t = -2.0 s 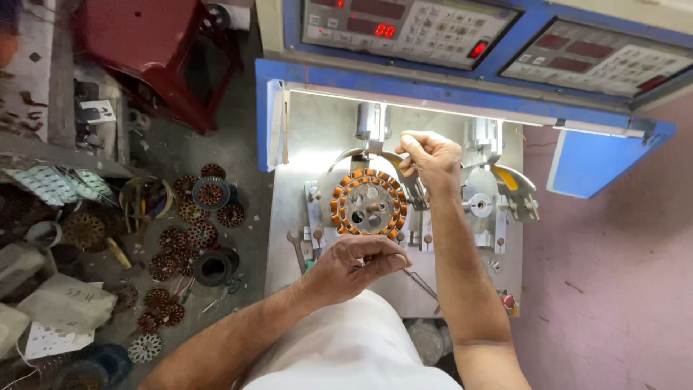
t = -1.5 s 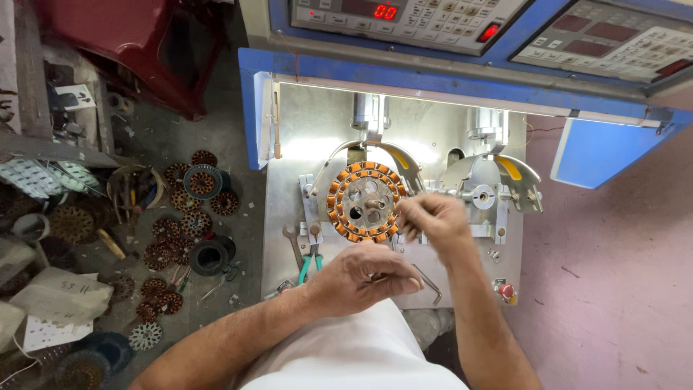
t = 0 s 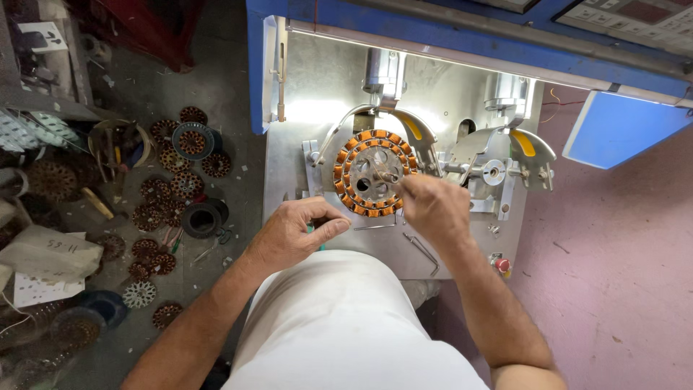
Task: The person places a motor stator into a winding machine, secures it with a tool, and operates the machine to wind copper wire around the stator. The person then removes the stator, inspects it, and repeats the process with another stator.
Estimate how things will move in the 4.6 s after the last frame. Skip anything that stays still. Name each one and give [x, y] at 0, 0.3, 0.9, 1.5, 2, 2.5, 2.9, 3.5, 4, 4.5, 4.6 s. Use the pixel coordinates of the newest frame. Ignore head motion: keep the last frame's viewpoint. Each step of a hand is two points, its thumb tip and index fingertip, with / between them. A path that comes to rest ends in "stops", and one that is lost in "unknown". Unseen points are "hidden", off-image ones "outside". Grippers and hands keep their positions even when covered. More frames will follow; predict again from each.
small thin hex key: [377, 226] [377, 226] [377, 226] [377, 226] [380, 233] [377, 223] [386, 215] [381, 213] [375, 215] [374, 221] [376, 222]
left hand: [345, 226]/[343, 228] [351, 224]/[350, 219] [333, 217]/[330, 217] [347, 221]/[345, 218] [347, 230]/[344, 229] [352, 201]/[350, 188] [355, 190]/[353, 181] [354, 185]/[353, 175] [355, 187]/[355, 180] stops
right hand: [393, 186]/[403, 194] [373, 178]/[382, 189] [381, 193]/[395, 205] [403, 166]/[408, 168] [396, 238]/[393, 231] [383, 234]/[388, 226] [390, 222]/[385, 214] [384, 220]/[378, 215] [373, 220]/[366, 215] [364, 230]/[365, 239] [367, 231]/[373, 236]

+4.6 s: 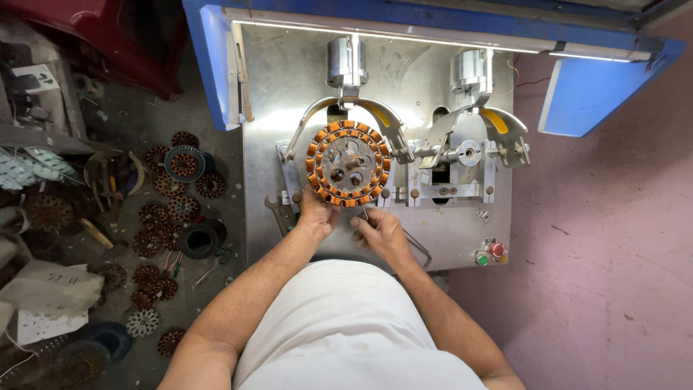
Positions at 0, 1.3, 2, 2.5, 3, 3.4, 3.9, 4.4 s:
copper-wound stator with steel shaft: [348, 164] [345, 161] [200, 256] [120, 370] outside outside outside outside
left hand: [339, 180]/[337, 174] [325, 176]/[326, 164] [149, 308]/[168, 243] outside outside outside outside outside
right hand: [352, 220]/[360, 225] [356, 154]/[360, 149] [250, 205]/[243, 206] [150, 302]/[141, 309] [102, 353]/[99, 356] [79, 350]/[78, 354] [36, 336]/[37, 341] [27, 344]/[29, 347]

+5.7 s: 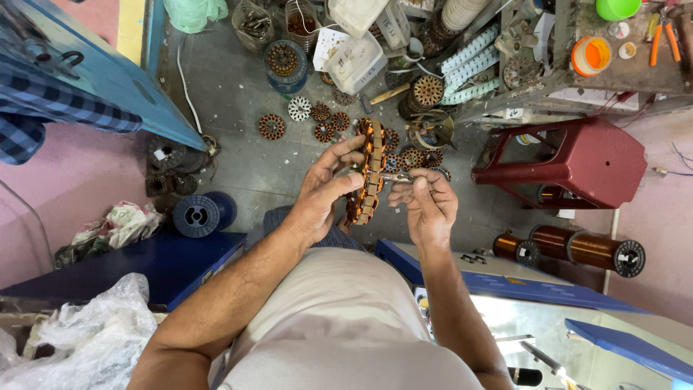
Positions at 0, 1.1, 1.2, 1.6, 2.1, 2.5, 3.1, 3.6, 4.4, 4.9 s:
copper-wound stator with steel shaft: [369, 172] [368, 171] [367, 170] [365, 168] [365, 169] [364, 169] [371, 169] [370, 170] [369, 175] [353, 180]
left hand: [359, 180]/[362, 141] [359, 178]/[361, 140] [356, 174]/[361, 139] [352, 166]/[358, 135] [354, 180]/[358, 136] [353, 182]/[357, 136] [366, 184]/[360, 138] [364, 183]/[359, 138] [363, 193]/[357, 142] [342, 195]/[347, 148]
right hand: [422, 181]/[414, 172] [420, 177]/[412, 169] [420, 176]/[412, 168] [421, 173]/[411, 166] [421, 173]/[411, 167] [421, 171]/[412, 166] [422, 170]/[413, 163] [420, 170]/[412, 164] [418, 173]/[408, 169] [404, 180]/[397, 175]

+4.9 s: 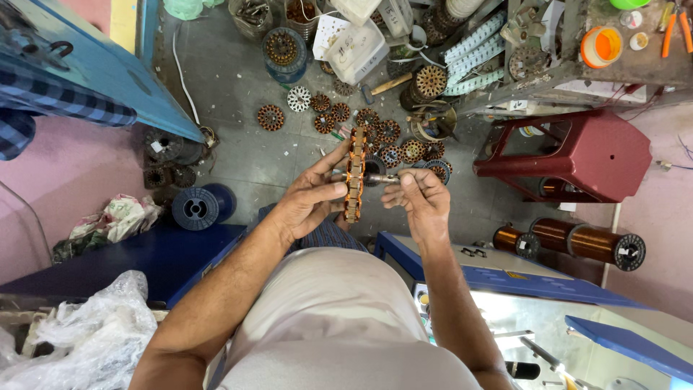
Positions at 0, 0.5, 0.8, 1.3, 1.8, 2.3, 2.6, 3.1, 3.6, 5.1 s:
copper-wound stator with steel shaft: [356, 175] [320, 182] [309, 174] [311, 157] [292, 127] [262, 160] [262, 160] [262, 160] hidden hidden
curved metal winding guide with yellow stripes: hidden hidden hidden hidden hidden hidden hidden [514, 312] [514, 312] [537, 331]
left hand: [345, 189]/[351, 143] [293, 166]/[317, 159] [276, 168]/[293, 170] [285, 244]/[271, 222] [274, 256]/[264, 243] [263, 297]/[250, 285] [257, 317]/[245, 295] [264, 303]/[262, 286] [313, 236]/[317, 226] [477, 252]/[464, 234]
right hand: [407, 178]/[401, 173] [360, 190]/[360, 188] [329, 183]/[330, 181] [313, 162]/[318, 160] [294, 136]/[299, 134] [277, 218]/[284, 206] [278, 289]/[281, 287] [302, 318]/[305, 315] [314, 322]/[315, 319] [527, 316]/[559, 348]

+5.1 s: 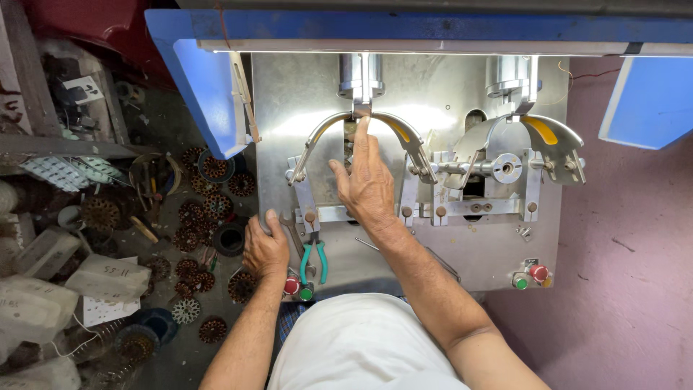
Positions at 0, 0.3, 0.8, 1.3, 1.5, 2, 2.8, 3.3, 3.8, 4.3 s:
small thin hex key: [368, 245] [368, 245] [368, 245] [380, 267] [378, 265] [374, 254] [373, 266] [369, 255] [430, 258] [423, 268]
left hand: [273, 213]/[261, 218] [273, 214]/[258, 218] [273, 217]/[262, 221] [281, 228]/[270, 227] [284, 235]/[270, 226] [283, 262]/[268, 239] [355, 224]/[357, 216] [366, 151]/[368, 141] [334, 84]/[343, 71] [338, 78]/[335, 82]
right hand: [333, 163]/[369, 114] [332, 168]/[359, 117] [377, 215]/[382, 191] [394, 280]/[398, 270] [389, 278]/[397, 280] [391, 278]/[379, 266] [402, 271]/[386, 256] [386, 260]/[382, 252] [411, 270]/[417, 266] [416, 288]/[406, 273]

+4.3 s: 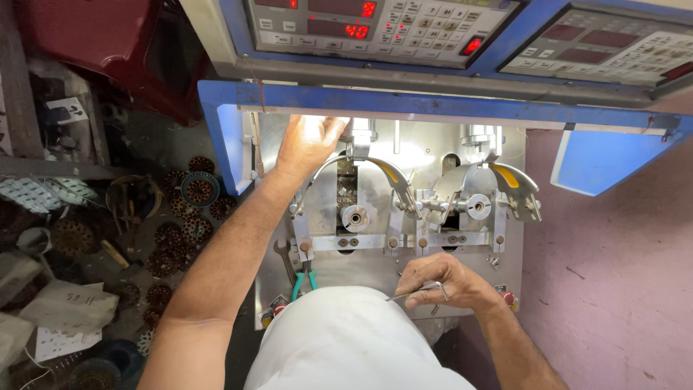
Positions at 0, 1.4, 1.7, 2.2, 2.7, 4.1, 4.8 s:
left hand: [342, 118]/[339, 120] [340, 99]/[340, 97] [343, 99]/[341, 98] [346, 100]/[340, 98] [351, 98]/[341, 100] [338, 108]/[340, 101] [334, 110]/[338, 102]
right hand: [411, 309]/[402, 295] [374, 116]/[362, 116] [382, 118]/[373, 117] [362, 117]/[363, 114] [382, 118]/[371, 104] [376, 111]/[371, 96] [352, 110]/[357, 106]

